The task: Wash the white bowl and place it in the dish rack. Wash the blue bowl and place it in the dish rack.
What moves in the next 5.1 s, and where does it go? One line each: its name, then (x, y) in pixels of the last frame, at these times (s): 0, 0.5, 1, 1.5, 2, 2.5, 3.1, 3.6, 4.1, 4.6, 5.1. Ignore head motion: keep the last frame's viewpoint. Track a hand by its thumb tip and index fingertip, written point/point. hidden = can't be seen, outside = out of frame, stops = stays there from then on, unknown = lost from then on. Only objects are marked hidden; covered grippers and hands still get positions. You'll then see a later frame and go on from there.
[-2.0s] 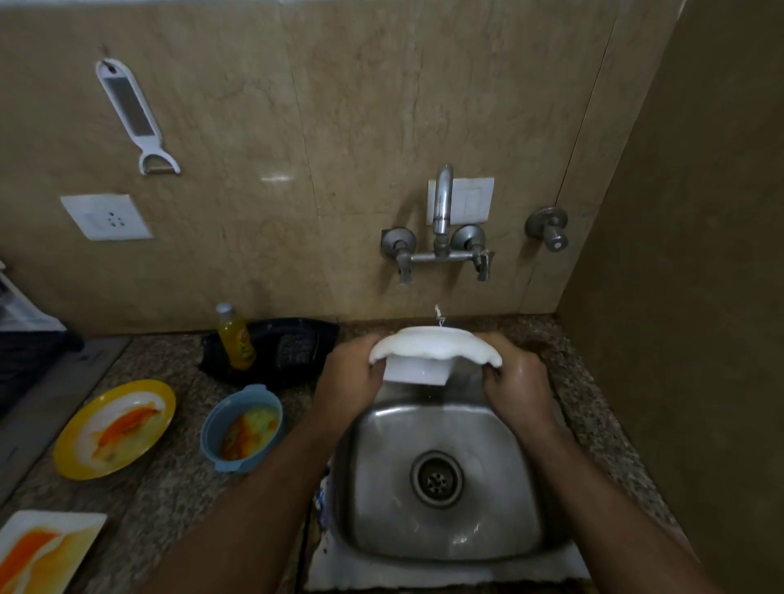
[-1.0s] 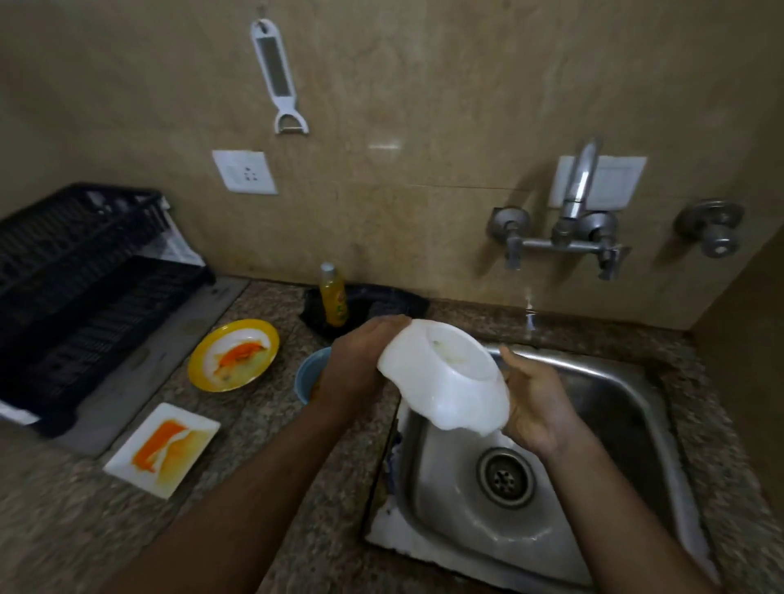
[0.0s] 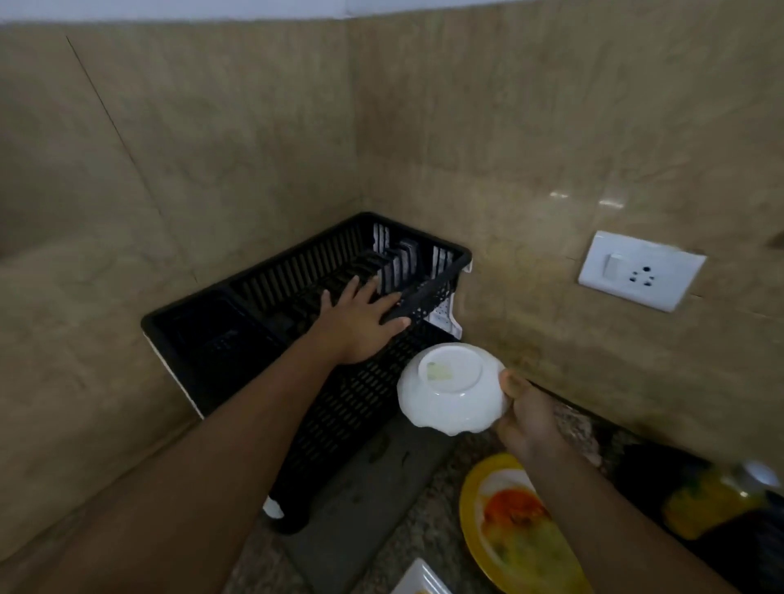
white scalloped bowl: (452, 388) (400, 365) (384, 382) (395, 363) (384, 348) (384, 348) (384, 348) (384, 348) hidden hidden hidden
left hand: (408, 317)/(396, 289) (402, 313)/(403, 292) (403, 314)/(402, 290) (403, 316)/(399, 291) (538, 449)/(524, 428) outside outside outside outside outside outside
right hand: (501, 370)/(488, 360) (411, 326)/(406, 324) (368, 361)/(405, 333) (407, 355)/(419, 349) (625, 474)/(617, 479) outside outside unknown

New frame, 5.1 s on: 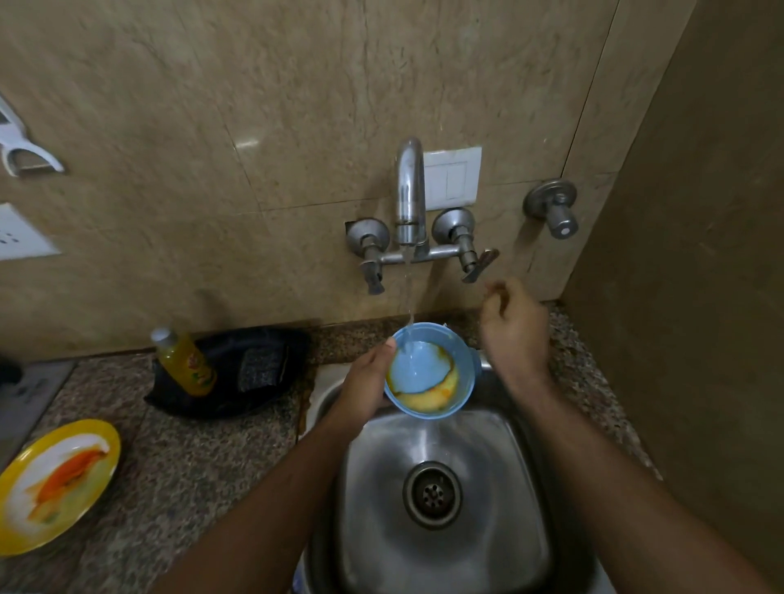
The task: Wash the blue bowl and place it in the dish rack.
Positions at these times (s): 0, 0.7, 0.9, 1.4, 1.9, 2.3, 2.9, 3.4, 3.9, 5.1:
blue plastic bowl: (429, 370) (422, 362) (419, 358) (395, 361) (402, 349) (417, 344) (421, 354) (405, 350) (399, 367) (420, 355)
left hand: (393, 342)/(411, 350) (401, 342)/(409, 332) (403, 341)/(405, 323) (387, 352)/(379, 323) (400, 364)/(378, 322) (414, 346)/(392, 312) (400, 335)/(400, 327) (387, 326)/(390, 321) (402, 366)/(383, 346) (396, 335)/(411, 350)
right hand: (495, 295)/(486, 287) (407, 401)/(399, 380) (406, 403)/(390, 375) (438, 376)/(425, 374) (462, 379)/(451, 377) (469, 375)/(456, 371) (401, 387)/(397, 371) (411, 397)/(396, 381) (387, 395)/(383, 379) (382, 377)/(386, 365)

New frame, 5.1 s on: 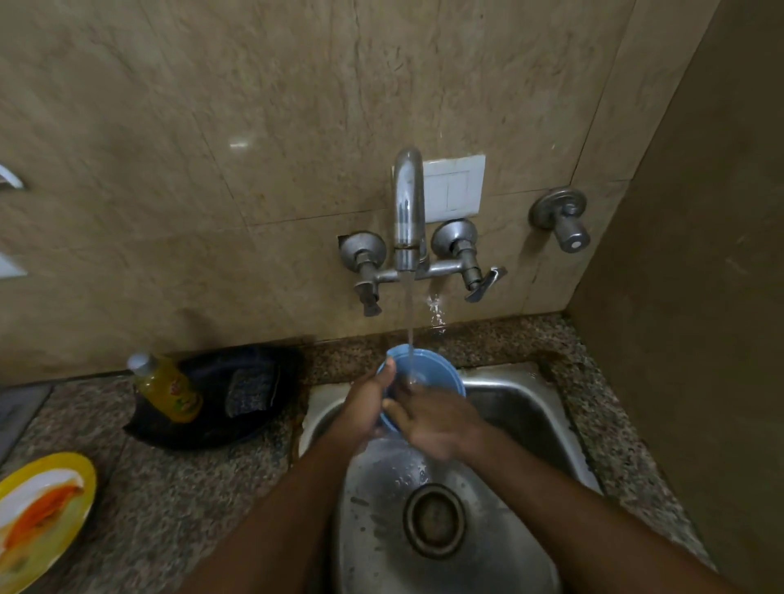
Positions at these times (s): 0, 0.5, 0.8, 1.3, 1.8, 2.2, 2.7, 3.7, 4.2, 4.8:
blue plastic bowl: (421, 382) (426, 390) (424, 392) (429, 380) (430, 377) (423, 389) (424, 394) (405, 395) (409, 396) (401, 401)
left hand: (394, 357)/(410, 372) (398, 359)/(414, 368) (401, 359)/(414, 368) (406, 351)/(417, 350) (396, 350)/(412, 352) (394, 359)/(408, 357) (405, 364)/(415, 359) (406, 373)/(386, 352) (386, 377)/(400, 349) (384, 381)/(404, 361)
right hand: (380, 406)/(383, 390) (389, 450)/(392, 381) (402, 450)/(392, 384) (386, 420)/(414, 359) (412, 442)/(387, 379) (424, 454)/(382, 405) (403, 474)/(387, 422) (397, 451)/(392, 440) (383, 467)/(370, 434) (389, 459)/(377, 440)

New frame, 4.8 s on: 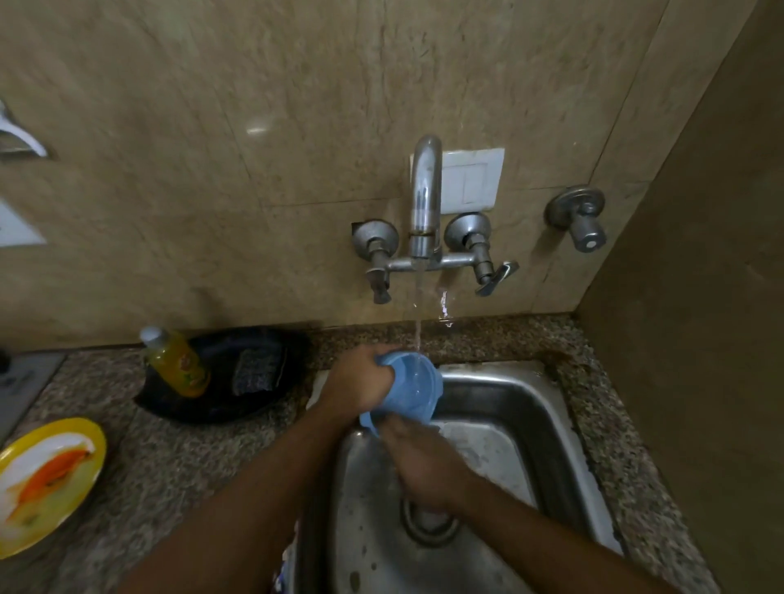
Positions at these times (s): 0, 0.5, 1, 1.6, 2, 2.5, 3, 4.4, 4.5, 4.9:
blue plastic bowl: (405, 389) (421, 380) (414, 390) (419, 390) (418, 392) (413, 386) (413, 399) (422, 404) (412, 416) (397, 432)
left hand: (390, 368)/(411, 350) (417, 375)/(393, 349) (390, 377)/(396, 343) (400, 375)/(404, 348) (396, 374)/(403, 350) (417, 388)/(395, 358) (403, 377)/(411, 359) (388, 384)/(393, 385) (390, 379)/(395, 394) (372, 371)/(368, 404)
right hand: (391, 446)/(380, 426) (390, 418)/(383, 404) (410, 448)/(395, 421) (420, 450)/(410, 419) (401, 465)/(388, 427) (386, 414)/(382, 406) (394, 471)/(380, 437) (428, 444)/(414, 430) (417, 462)/(404, 445) (423, 421)/(404, 403)

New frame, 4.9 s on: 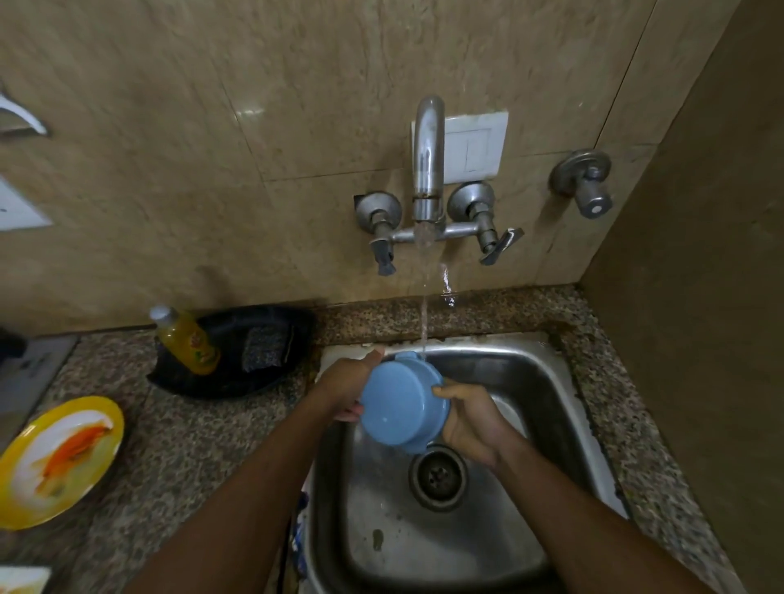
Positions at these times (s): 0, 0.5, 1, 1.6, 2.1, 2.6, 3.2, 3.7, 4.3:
blue plastic bowl: (404, 402) (431, 373) (432, 375) (434, 350) (420, 363) (396, 361) (415, 346) (429, 348) (416, 328)
left hand: (378, 344)/(375, 376) (396, 340)/(410, 364) (403, 328)/(418, 343) (406, 326)/(423, 334) (393, 324)/(405, 331) (364, 340)/(384, 346) (406, 303)/(424, 323) (397, 330)/(416, 330) (376, 332)/(389, 324)
right hand: (429, 390)/(411, 374) (413, 414)/(411, 409) (456, 378)/(445, 370) (428, 388)/(449, 337) (431, 316)/(421, 312) (397, 344)/(412, 304) (419, 314)/(424, 308) (473, 334)/(468, 311) (446, 334)/(433, 329)

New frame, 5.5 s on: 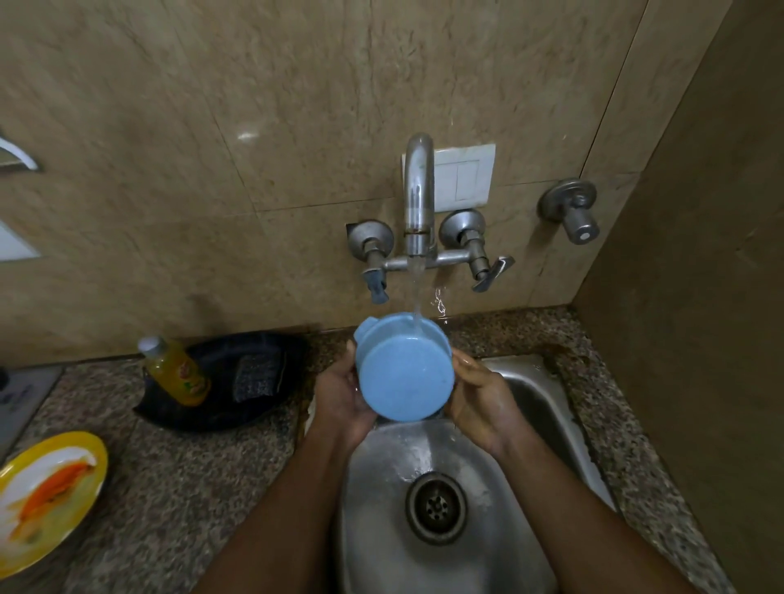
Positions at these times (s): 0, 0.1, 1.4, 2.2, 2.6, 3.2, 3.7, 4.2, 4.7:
blue plastic bowl: (404, 367) (414, 366) (400, 384) (428, 367) (412, 365) (421, 408) (453, 381) (436, 387) (409, 409)
left hand: (358, 343)/(388, 339) (360, 340)/(387, 337) (370, 347)/(386, 355) (398, 335)/(417, 337) (399, 362)/(408, 367) (399, 370)/(389, 375) (415, 387)/(426, 373) (406, 387)/(404, 356) (396, 459)/(394, 378)
right hand: (451, 358)/(430, 347) (452, 360)/(433, 349) (406, 366)/(412, 322) (464, 358)/(435, 369) (465, 351)/(433, 377) (445, 402)/(431, 398) (476, 290)/(473, 286) (473, 285)/(482, 257) (438, 425)/(441, 352)

